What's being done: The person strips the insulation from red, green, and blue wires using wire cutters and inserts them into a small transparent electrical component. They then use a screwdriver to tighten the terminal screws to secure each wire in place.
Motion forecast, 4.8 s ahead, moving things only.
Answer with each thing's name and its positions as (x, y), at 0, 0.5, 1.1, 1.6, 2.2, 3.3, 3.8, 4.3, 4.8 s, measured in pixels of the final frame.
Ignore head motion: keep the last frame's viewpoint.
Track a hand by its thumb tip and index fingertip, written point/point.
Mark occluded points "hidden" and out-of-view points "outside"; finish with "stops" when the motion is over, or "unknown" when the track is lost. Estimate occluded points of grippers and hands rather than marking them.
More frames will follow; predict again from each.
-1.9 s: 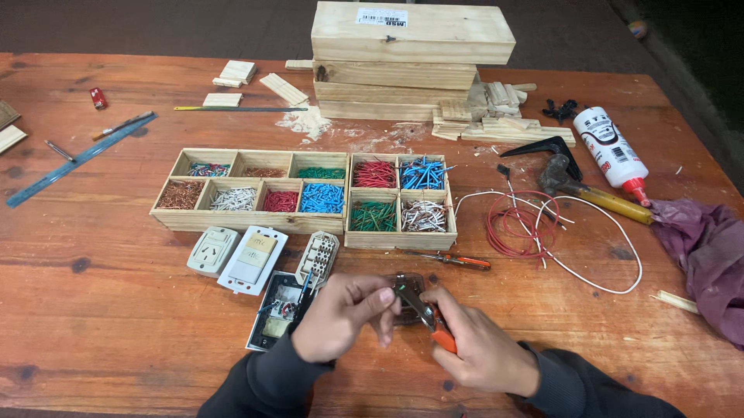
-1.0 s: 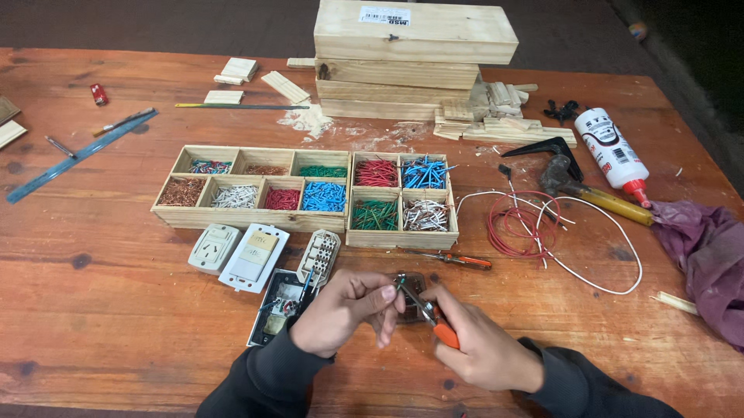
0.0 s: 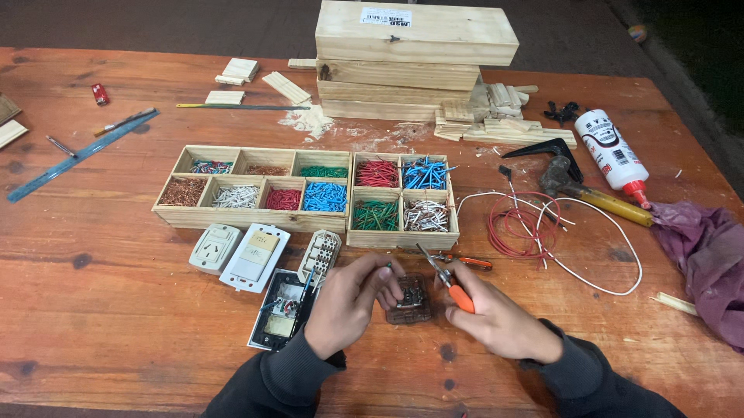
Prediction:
orange-handled cutters: (449, 282) (517, 287) (472, 309) (447, 305) (483, 290) (504, 285) stops
short green wire: (388, 266) hidden hidden hidden hidden (430, 311) (428, 313) (429, 311) (416, 292)
left hand: (387, 267)/(401, 277) (408, 297)/(416, 282) (396, 339)/(396, 338) (382, 339)/(394, 339) (395, 326)/(394, 327) (424, 310)/(421, 310) (418, 308)/(413, 312) (424, 309)/(420, 308) (418, 300)/(418, 291)
right hand: (446, 310)/(433, 282) (496, 293)/(484, 288) (444, 320)/(432, 324) (424, 317)/(417, 322) (464, 300)/(452, 304) (435, 314)/(437, 314) (436, 323)/(438, 311) (436, 314)/(440, 311) (423, 318)/(424, 301)

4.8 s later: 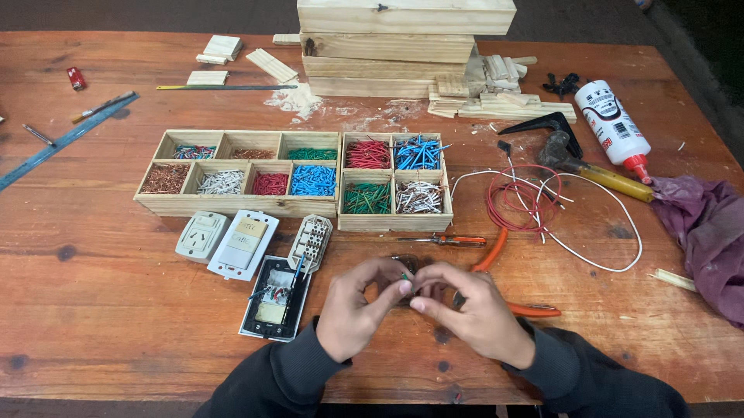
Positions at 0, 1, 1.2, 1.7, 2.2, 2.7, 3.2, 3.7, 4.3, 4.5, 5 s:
short green wire: (406, 278) (419, 285) (417, 286) (415, 286) (421, 290) (415, 285) (425, 278) (429, 274) (428, 275) stops
transparent electrical component: (401, 272) (401, 272) (401, 272) (401, 272) (401, 272) (401, 272) (400, 282) (400, 284) (409, 288) stops
left hand: (408, 286)/(408, 276) (414, 291)/(407, 294) (412, 295)/(407, 295) (413, 296)/(415, 282) (414, 296)/(410, 297) (406, 293)/(402, 286) (391, 278)/(390, 263) (410, 314)/(388, 255) (399, 315)/(399, 263) (415, 318)/(404, 267) (412, 312)/(408, 269)
right hand: (413, 304)/(414, 285) (426, 290)/(429, 288) (425, 293)/(425, 291) (423, 287)/(424, 282) (421, 293)/(420, 286) (421, 288)/(421, 280) (424, 284)/(423, 273) (429, 278)/(425, 269) (429, 278)/(421, 272) stops

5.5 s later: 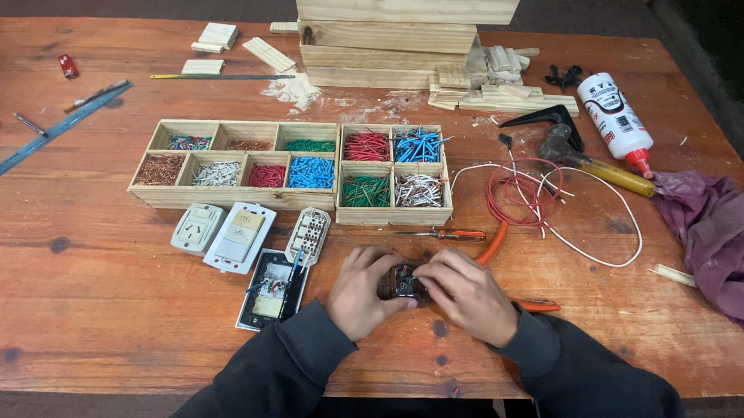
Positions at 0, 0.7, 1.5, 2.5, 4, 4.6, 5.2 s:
short green wire: (416, 278) (416, 273) (397, 258) (387, 245) stops
transparent electrical component: (406, 284) (405, 282) (390, 268) (387, 262) stops
orange screwdriver: (444, 233) (444, 233) (447, 231) (447, 257) (442, 259) (444, 255) (442, 253)
left hand: (413, 304)/(407, 262) (414, 301)/(403, 258) (405, 289)/(396, 243) (385, 267)/(385, 247) (385, 273)/(385, 254) stops
right hand: (422, 277)/(417, 275) (424, 277)/(420, 253) (464, 243)/(465, 223) (473, 266)/(466, 253) (471, 254)/(465, 259) (470, 260)/(458, 244) (468, 244)/(458, 252)

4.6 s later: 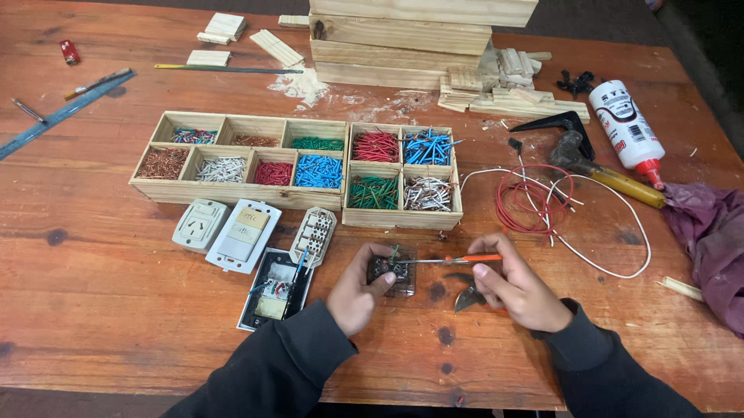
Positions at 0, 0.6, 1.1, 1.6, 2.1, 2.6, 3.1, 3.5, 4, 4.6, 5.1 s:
short green wire: (394, 253) (393, 253) (393, 254) (393, 253) (394, 254) (398, 257) (394, 263) (391, 257) (395, 269) (394, 260) (393, 262)
right hand: (480, 266)/(468, 250) (478, 250)/(468, 258) (479, 256)/(471, 247) (476, 263)/(472, 244) (482, 263)/(474, 250) (481, 256)/(472, 242) (480, 256)/(473, 248) (479, 262)/(470, 244) (479, 259)/(478, 277) (478, 256)/(471, 256) (476, 259)/(474, 264)

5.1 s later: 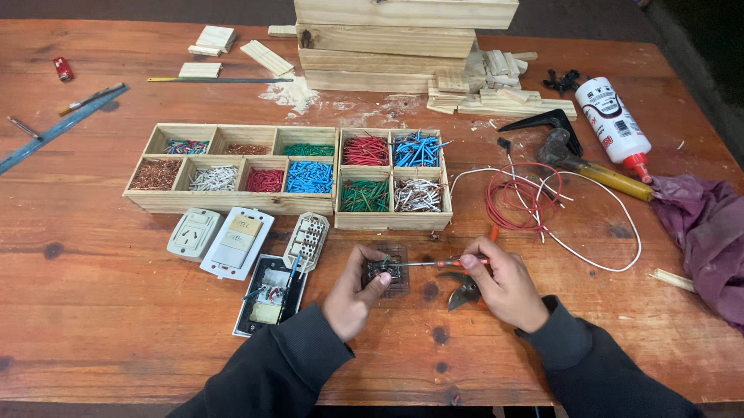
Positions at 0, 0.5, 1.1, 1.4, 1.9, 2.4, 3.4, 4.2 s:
right hand: (466, 258)/(465, 263) (467, 258)/(465, 263) (468, 259)/(461, 253) (467, 256)/(466, 265) (471, 263)/(464, 244) (469, 258)/(464, 260) stops

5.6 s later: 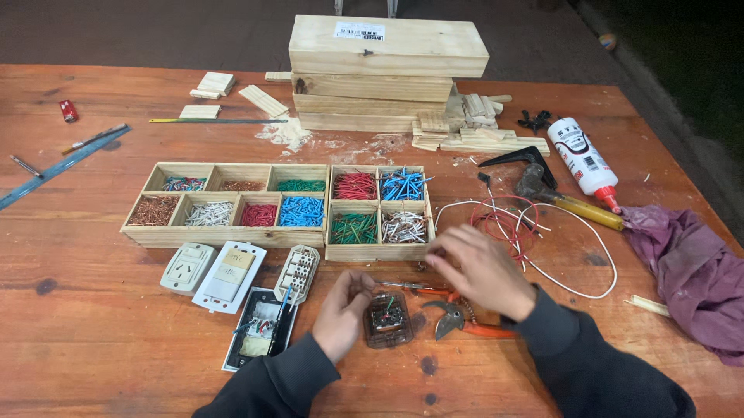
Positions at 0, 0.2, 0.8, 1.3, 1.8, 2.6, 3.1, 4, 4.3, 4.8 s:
right hand: (427, 260)/(433, 255) (412, 218)/(411, 213) (397, 200)/(390, 199) (392, 193)/(396, 196) (394, 176)/(393, 178) (388, 173)/(388, 172) (396, 190)/(394, 193) (395, 188)/(396, 190) (392, 191)/(389, 189) (387, 173)/(388, 169)

